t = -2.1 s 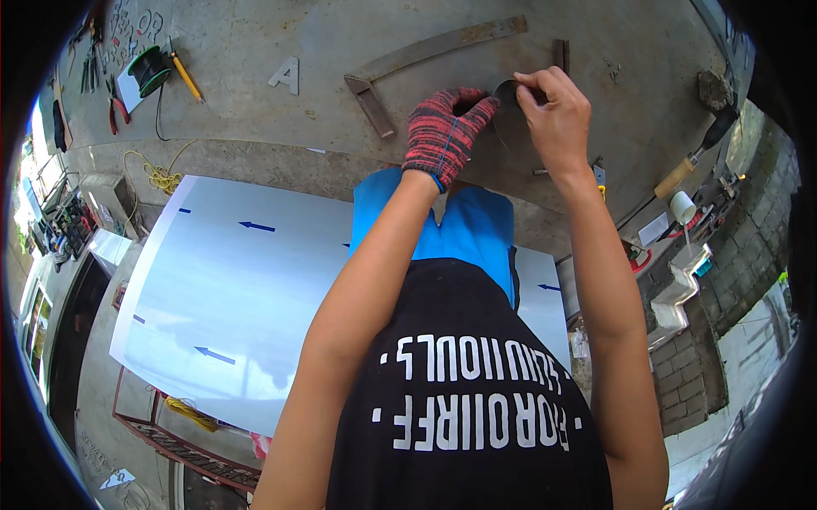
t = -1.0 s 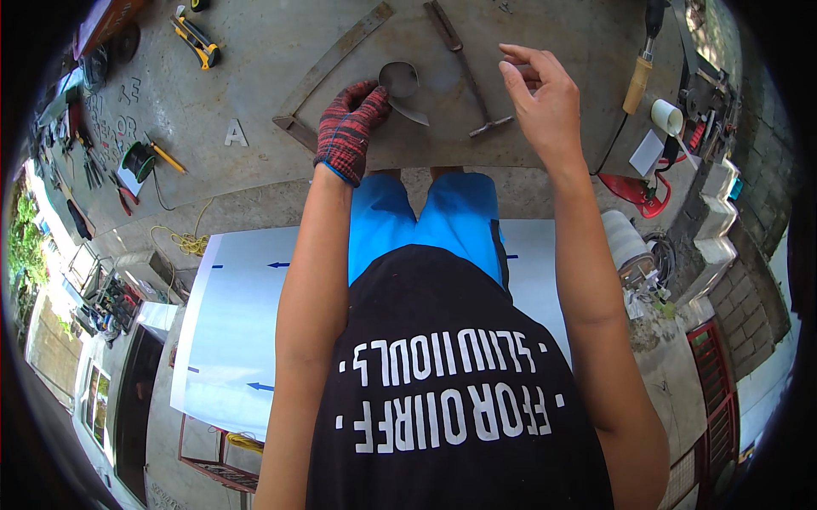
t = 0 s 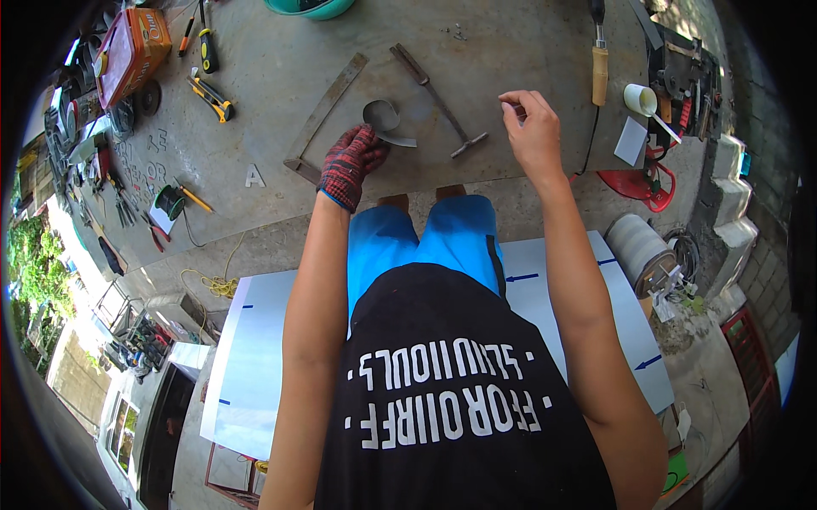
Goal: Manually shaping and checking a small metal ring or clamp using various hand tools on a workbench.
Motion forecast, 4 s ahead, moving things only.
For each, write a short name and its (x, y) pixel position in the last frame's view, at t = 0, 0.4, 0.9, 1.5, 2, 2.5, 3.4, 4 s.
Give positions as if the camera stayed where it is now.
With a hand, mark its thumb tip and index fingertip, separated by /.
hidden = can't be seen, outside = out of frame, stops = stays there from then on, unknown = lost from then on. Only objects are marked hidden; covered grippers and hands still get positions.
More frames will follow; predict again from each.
curled sheet-metal ring with tail: (382, 121) (384, 121) (387, 120) (389, 121) (389, 120) (389, 120) (390, 118) (411, 110)
small solder bit: hidden hidden hidden (469, 32) (466, 36) (426, 103) (394, 109) hidden
left hand: (365, 127)/(369, 126) (368, 126)/(373, 127) (373, 126)/(377, 128) (374, 127)/(378, 129) (375, 127)/(378, 128) (374, 126)/(381, 129) (374, 125)/(379, 126) (397, 121)/(398, 119)
right hand: (507, 104)/(505, 98) (472, 42)/(467, 36) (468, 32)/(467, 26) (473, 26)/(474, 21) (470, 34)/(472, 28) (430, 105)/(432, 98) (421, 138)/(419, 126) (407, 144)/(422, 119)

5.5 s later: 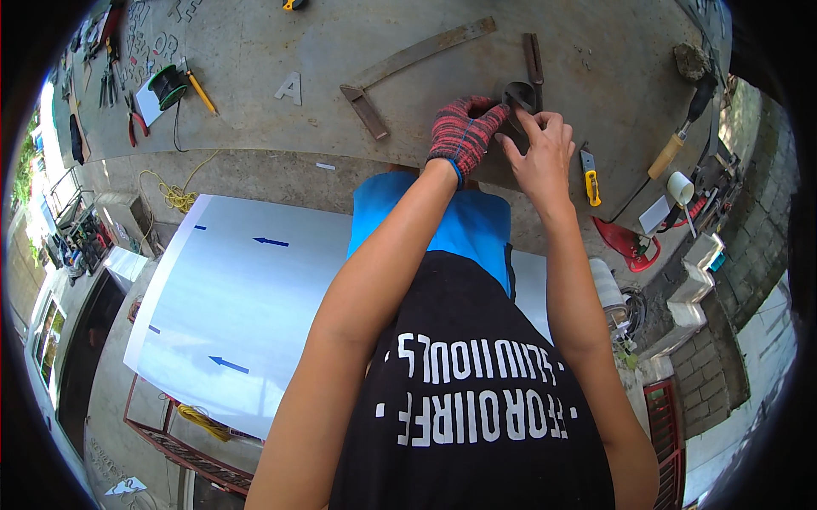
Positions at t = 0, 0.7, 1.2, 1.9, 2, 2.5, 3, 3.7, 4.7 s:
curled sheet-metal ring with tail: (518, 99) (489, 98) (477, 88) (470, 90) (467, 90) (490, 96) (495, 96) (489, 93) (482, 91)
thin metal applicator strip: (689, 219) (689, 219) (689, 219) (685, 212) (682, 209) (664, 195) (539, 115) (521, 107) (681, 206)
left hand: (504, 110)/(490, 106) (473, 104)/(466, 104) (459, 93)/(455, 97) (454, 94)/(450, 98) (452, 95)/(449, 99) (477, 101)/(472, 103) (483, 104)/(477, 107) (478, 104)/(474, 106) (467, 92)/(461, 98)
right hand: (505, 140)/(517, 107) (573, 167)/(584, 153) (675, 220)/(671, 219) (683, 210)/(681, 205) (681, 208)/(679, 204) (673, 212)/(671, 202) (547, 121)/(553, 115) (537, 113)/(544, 110) (691, 213)/(690, 211)

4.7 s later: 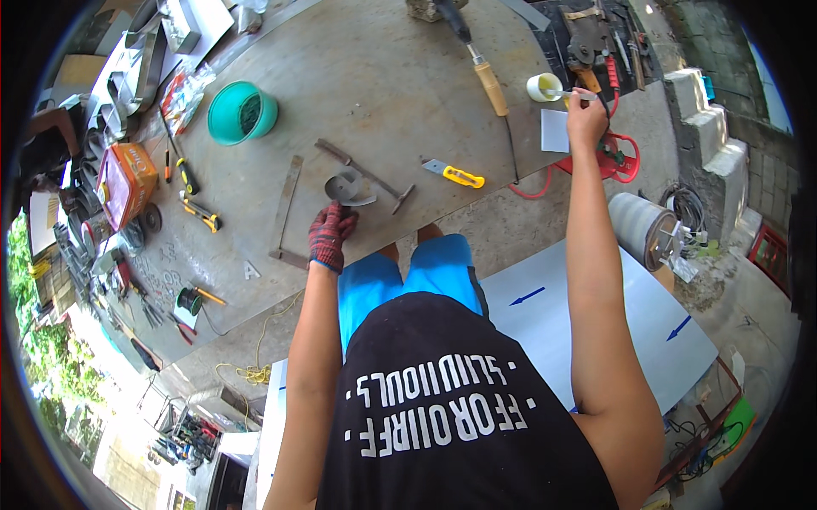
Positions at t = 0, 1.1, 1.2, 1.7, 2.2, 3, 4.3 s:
curled sheet-metal ring with tail: (343, 190) (347, 186) (347, 187) (349, 185) (340, 190) (312, 224) (332, 200)
thin metal applicator strip: (571, 94) (352, 189) (353, 189) (349, 190) (579, 105) (568, 78) (568, 78)
left hand: (332, 202)/(339, 205) (342, 201)/(346, 200) (341, 201)/(347, 201) (342, 199)/(350, 201) (331, 202)/(336, 204) (302, 236)/(309, 229) (324, 211)/(323, 209)
right hand: (574, 91)/(574, 90) (354, 188)/(351, 179) (353, 188)/(350, 180) (356, 189)/(353, 181) (585, 109)/(586, 106) (598, 36)/(609, 37) (605, 69)/(600, 73)

